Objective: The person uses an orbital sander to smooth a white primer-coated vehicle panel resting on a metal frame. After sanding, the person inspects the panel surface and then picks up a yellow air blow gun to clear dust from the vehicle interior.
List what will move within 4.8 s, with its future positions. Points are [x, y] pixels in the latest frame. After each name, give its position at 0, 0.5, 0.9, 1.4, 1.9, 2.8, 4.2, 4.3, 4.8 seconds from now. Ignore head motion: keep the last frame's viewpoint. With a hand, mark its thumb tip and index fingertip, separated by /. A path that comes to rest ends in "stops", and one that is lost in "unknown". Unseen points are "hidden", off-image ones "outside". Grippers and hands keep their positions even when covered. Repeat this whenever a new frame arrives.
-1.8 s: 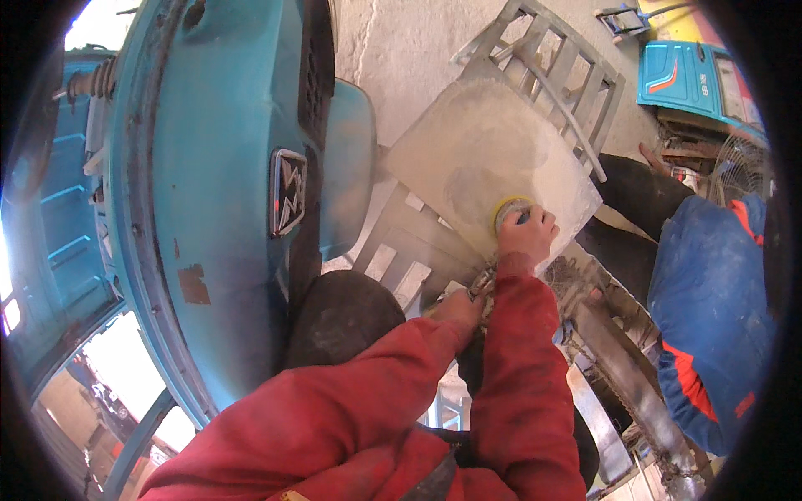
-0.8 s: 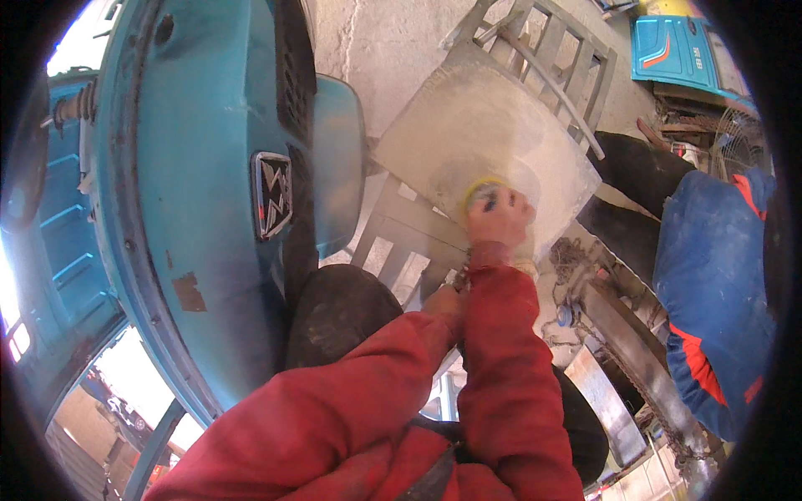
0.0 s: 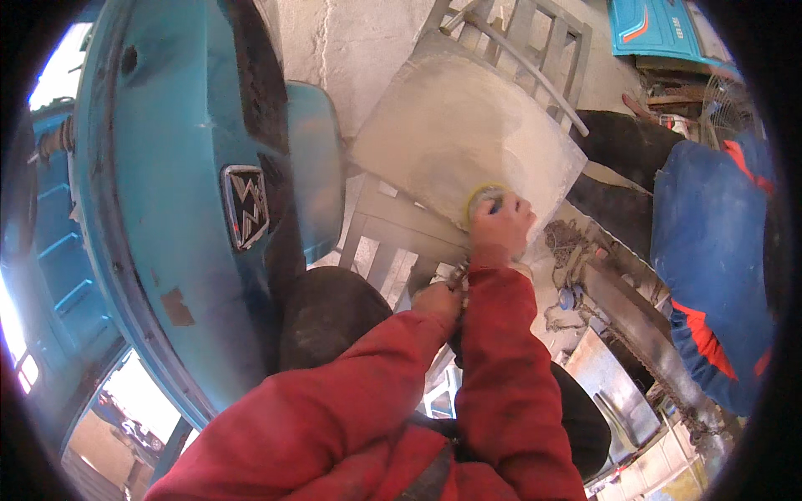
orbital air sander with yellow pad and hose: [490, 205] [511, 219] [495, 214] [479, 209] [502, 221] [477, 203] [425, 185] [426, 186] [435, 189]
left hand: [461, 290]/[447, 299] [465, 293]/[448, 298] [461, 290]/[444, 298] [445, 291]/[430, 299] [458, 294]/[440, 297] [452, 287]/[436, 293] [452, 292]/[439, 297] stops
right hand: [492, 204]/[503, 199] [516, 217]/[527, 213] [498, 210]/[510, 206] [482, 207]/[494, 200] [507, 219]/[517, 217] [474, 197]/[483, 192] [421, 194]/[428, 183] [424, 195]/[431, 184] [433, 196]/[441, 188]

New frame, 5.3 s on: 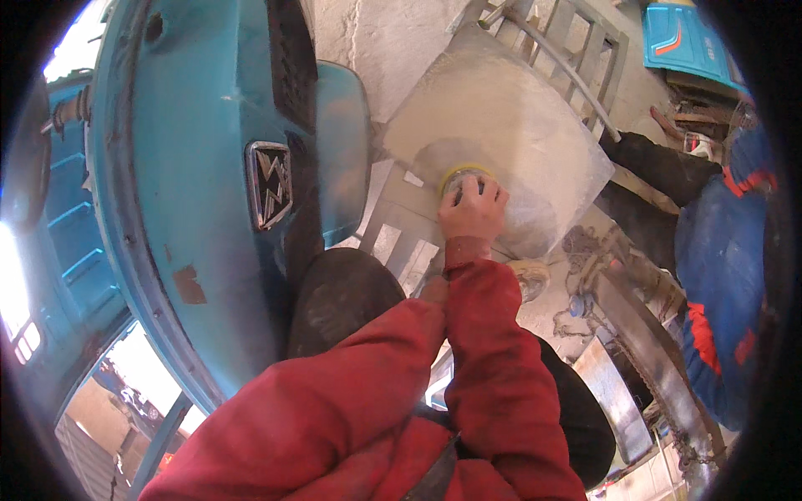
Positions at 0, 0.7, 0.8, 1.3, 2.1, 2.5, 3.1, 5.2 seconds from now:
orbital air sander with yellow pad and hose: [465, 185] [519, 194] [526, 191] [534, 193] [557, 169] [555, 175] [560, 136] [508, 84]
left hand: [464, 291]/[452, 295] [495, 271]/[471, 283] [500, 264]/[478, 280] [506, 263]/[483, 277] [528, 236]/[505, 252] [529, 249]/[506, 262] [544, 216]/[525, 233] [517, 165]/[507, 195]
right hand: [464, 192]/[472, 183] [520, 191]/[532, 187] [526, 190]/[539, 184] [524, 201]/[559, 193] [549, 172]/[582, 168] [548, 178]/[580, 171] [553, 141]/[585, 129] [503, 93]/[533, 71]

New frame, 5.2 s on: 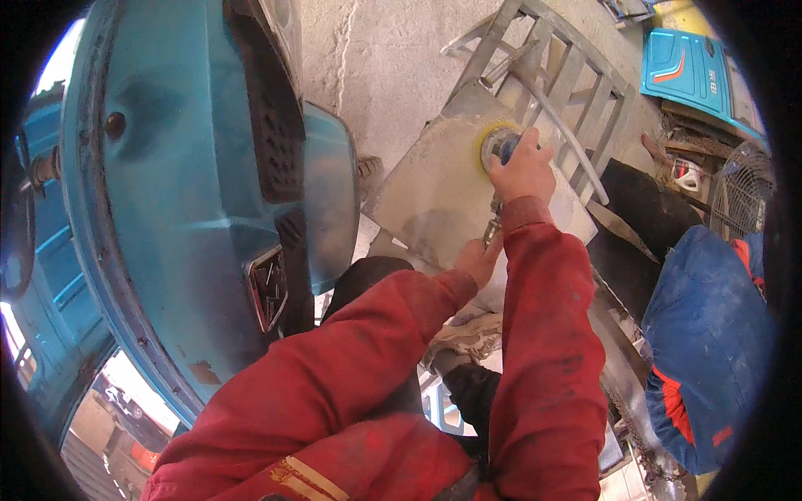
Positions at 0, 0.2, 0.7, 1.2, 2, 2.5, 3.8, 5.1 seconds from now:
orbital air sander with yellow pad and hose: [503, 148] [501, 145] [493, 120] [534, 164] [561, 208] [562, 229] [556, 208] [550, 188]
left hand: [501, 233]/[488, 255] [501, 230]/[489, 252] [496, 206]/[488, 232] [527, 243]/[509, 264] [537, 273]/[515, 287] [533, 292]/[511, 302] [529, 278]/[506, 291] [533, 262]/[511, 279]
right hand: [496, 160]/[530, 138] [495, 155]/[529, 134] [489, 131]/[519, 109] [528, 172]/[562, 153] [553, 209]/[588, 205] [554, 231]/[588, 229] [549, 215]/[581, 211] [542, 194]/[576, 186]

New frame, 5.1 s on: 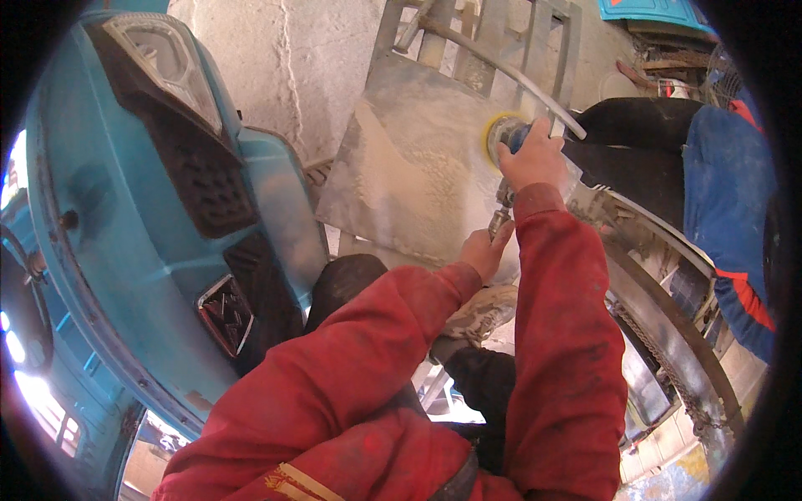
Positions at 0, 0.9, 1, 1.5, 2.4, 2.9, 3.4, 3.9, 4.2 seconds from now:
orbital air sander with yellow pad and hose: [511, 139] [429, 128] [438, 129] [526, 168] [443, 117] [525, 167] [472, 129] [453, 124] [509, 151]
left hand: [513, 224]/[497, 248] [460, 230]/[451, 245] [464, 229]/[455, 247] [514, 246]/[492, 265] [453, 225]/[445, 227] [502, 246]/[478, 262] [470, 232]/[461, 241] [457, 235]/[449, 239] [486, 241]/[469, 245]
right hand: [503, 147]/[540, 128] [425, 147]/[450, 110] [435, 147]/[462, 112] [517, 174]/[556, 157] [453, 133]/[471, 111] [522, 170]/[552, 162] [476, 145]/[496, 120] [459, 136]/[476, 117] [511, 155]/[537, 147]

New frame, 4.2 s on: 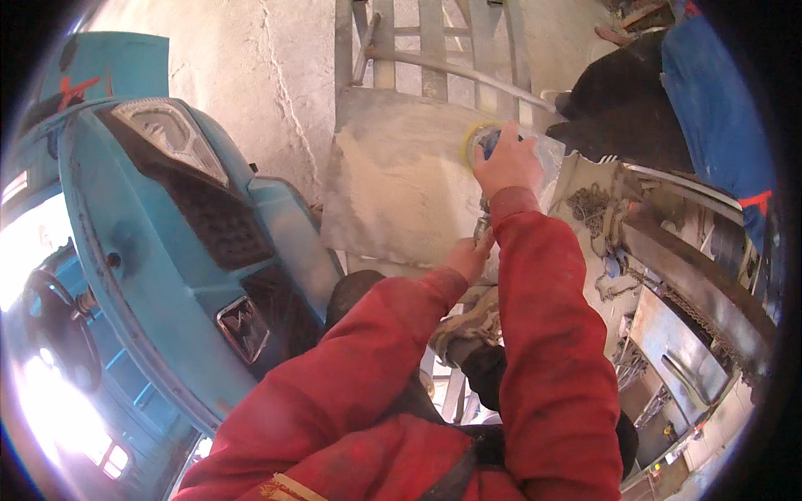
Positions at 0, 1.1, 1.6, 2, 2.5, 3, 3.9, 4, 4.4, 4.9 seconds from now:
orbital air sander with yellow pad and hose: [486, 145] [476, 146] [466, 162] [422, 133] [408, 138] [479, 146] [496, 149] [464, 139] [425, 125] [508, 161]
left hand: [489, 240]/[477, 248] [483, 240]/[472, 252] [473, 258]/[459, 262] [454, 229]/[454, 239] [451, 238]/[449, 250] [493, 240]/[480, 249] [501, 240]/[490, 255] [486, 239]/[478, 249] [459, 230]/[454, 240] [507, 248]/[491, 267]
right hand: [482, 149]/[507, 133] [475, 155]/[497, 133] [462, 173]/[487, 151] [425, 145]/[435, 112] [406, 154]/[416, 125] [469, 151]/[496, 129] [484, 153]/[515, 133] [457, 145]/[483, 120] [419, 135]/[439, 108] [502, 167]/[533, 148]

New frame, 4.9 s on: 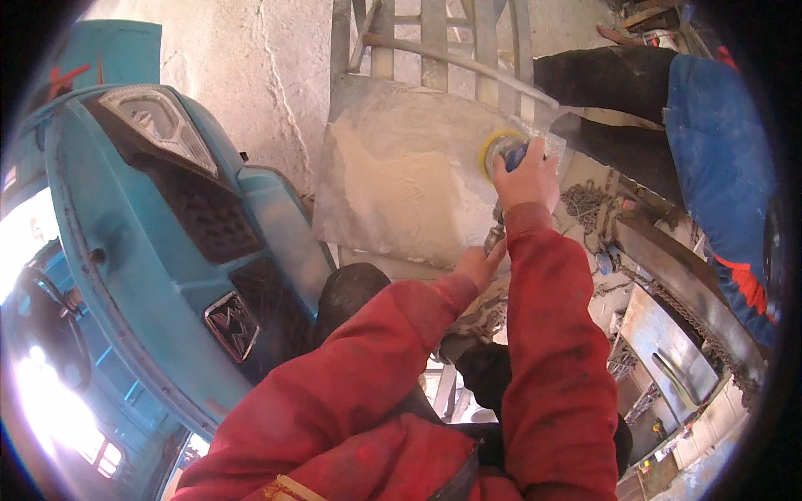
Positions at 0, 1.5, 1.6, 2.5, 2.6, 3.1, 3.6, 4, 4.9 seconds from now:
orbital air sander with yellow pad and hose: [508, 155] [575, 224] [575, 223] [575, 223] [575, 223] [557, 200] [497, 269] [474, 436] outside
left hand: [504, 244]/[486, 263] [425, 164]/[402, 116] [412, 151]/[381, 107] [486, 209]/[469, 157] [490, 250]/[492, 198] [331, 202]/[319, 171] [425, 336]/[415, 314] outside/[428, 480] outside
right hand: [501, 162]/[534, 143] [575, 220]/[606, 234] [575, 220]/[605, 233] [577, 218]/[610, 233] [572, 224]/[603, 241] [553, 200]/[592, 208] [492, 280]/[542, 255] [467, 443]/[521, 405] outside

